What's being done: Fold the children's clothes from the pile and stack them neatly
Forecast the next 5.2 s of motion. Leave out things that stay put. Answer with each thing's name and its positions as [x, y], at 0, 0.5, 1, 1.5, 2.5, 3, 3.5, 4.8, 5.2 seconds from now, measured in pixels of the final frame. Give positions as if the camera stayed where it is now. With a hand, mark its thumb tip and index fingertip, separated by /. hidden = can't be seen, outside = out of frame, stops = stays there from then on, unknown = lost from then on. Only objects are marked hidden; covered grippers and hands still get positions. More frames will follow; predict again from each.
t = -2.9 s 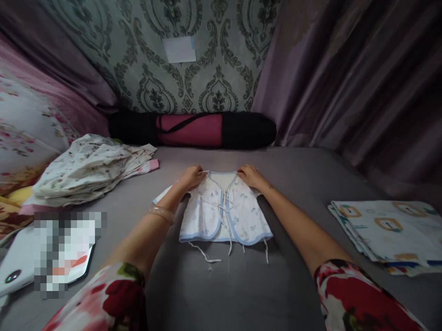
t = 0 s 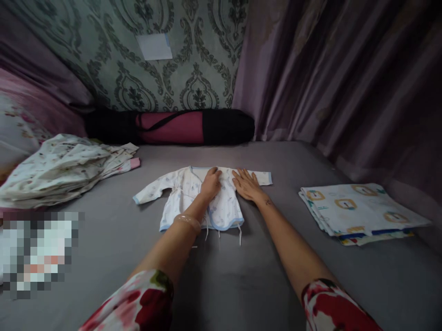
left hand: [216, 182]/[223, 173] [197, 179]/[203, 169] [138, 190]/[140, 188] [145, 189]/[142, 193] [141, 187]/[143, 186] [134, 173]/[135, 173] [134, 177]/[133, 178] [165, 234]/[164, 239] [137, 201]/[144, 188]
right hand: [234, 180]/[233, 171] [231, 182]/[229, 173] [230, 181]/[229, 172] [195, 178]/[197, 178] [182, 178]/[183, 173] [174, 180]/[181, 171] [174, 180]/[180, 170] [218, 204]/[214, 200] [223, 207]/[216, 204]

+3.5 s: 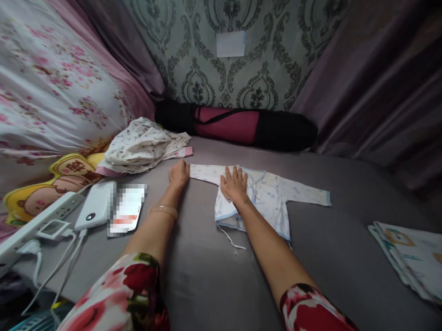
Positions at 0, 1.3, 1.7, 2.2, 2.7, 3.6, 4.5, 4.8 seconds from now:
left hand: [188, 165]/[186, 166] [214, 227]/[212, 231] [199, 190]/[205, 179] [237, 218]/[235, 215] [243, 206]/[242, 209] [235, 216]/[241, 214] [216, 219]/[218, 205] [212, 220]/[216, 213]
right hand: [222, 176]/[227, 168] [274, 214]/[268, 208] [279, 219]/[271, 213] [269, 232]/[264, 223] [273, 210]/[269, 209] [266, 219]/[259, 221] [295, 238]/[286, 224] [297, 238]/[288, 223]

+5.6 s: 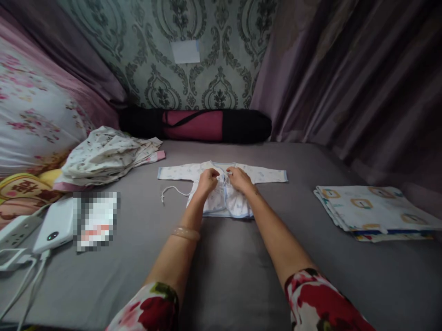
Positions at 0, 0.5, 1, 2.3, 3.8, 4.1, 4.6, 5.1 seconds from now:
left hand: [214, 178]/[220, 175] [221, 181]/[224, 175] [224, 185]/[224, 173] [215, 174]/[215, 168] [220, 200]/[226, 194] [223, 207]/[228, 201] [226, 211]/[229, 199] [227, 212]/[230, 200]
right hand: [229, 174]/[226, 170] [231, 176]/[228, 176] [230, 172]/[228, 171] [230, 173]/[231, 166] [230, 194]/[226, 199] [234, 196]/[238, 184] [232, 184]/[234, 175] [229, 170]/[230, 163]

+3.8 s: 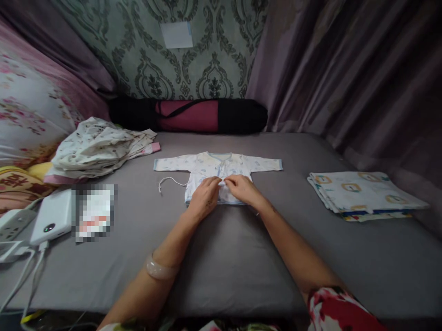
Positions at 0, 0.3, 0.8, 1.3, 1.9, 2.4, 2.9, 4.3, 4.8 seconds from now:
left hand: [218, 189]/[223, 183] [220, 195]/[226, 190] [224, 199]/[226, 188] [225, 199]/[227, 188] [223, 194]/[224, 195] [221, 197]/[220, 191] [217, 194]/[220, 188] [252, 205]/[251, 202] [250, 204]/[254, 203]
right hand: [227, 182]/[223, 187] [232, 185]/[235, 174] [230, 174]/[231, 165] [226, 160]/[227, 154] [216, 158]/[215, 156] [196, 161]/[198, 155] [226, 161]/[232, 154] [255, 174]/[250, 170] [256, 171]/[248, 171]

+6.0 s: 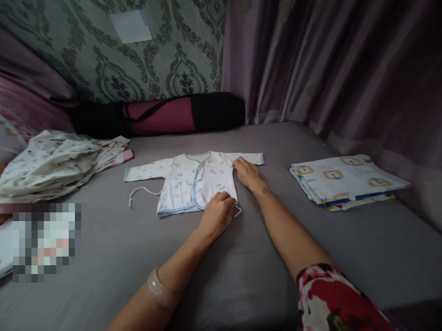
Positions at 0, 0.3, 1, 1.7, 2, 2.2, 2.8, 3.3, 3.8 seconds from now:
left hand: [234, 204]/[238, 207] [235, 206]/[232, 194] [242, 213]/[238, 196] [164, 214]/[171, 201] [160, 211]/[166, 208] [157, 214]/[162, 213] [150, 216]/[155, 215] [130, 200]/[126, 195] [123, 202]/[129, 199]
right hand: [239, 167]/[232, 167] [235, 167]/[229, 166] [208, 163]/[212, 155] [202, 194]/[205, 179] [175, 203]/[177, 188] [165, 200]/[170, 186] [157, 205]/[164, 188] [152, 258]/[150, 246] [220, 185]/[215, 193]

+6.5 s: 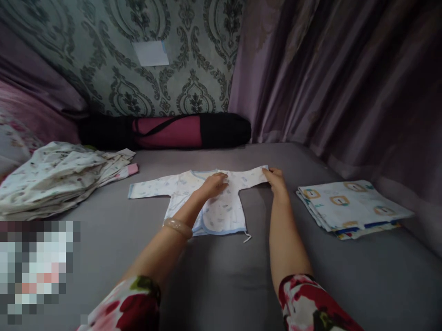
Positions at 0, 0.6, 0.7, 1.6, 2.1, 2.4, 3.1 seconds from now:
left hand: [226, 184]/[228, 180] [235, 188]/[231, 174] [236, 190]/[232, 174] [229, 186]/[225, 172] [199, 198]/[198, 188] [199, 198]/[198, 189] [186, 188]/[184, 182]

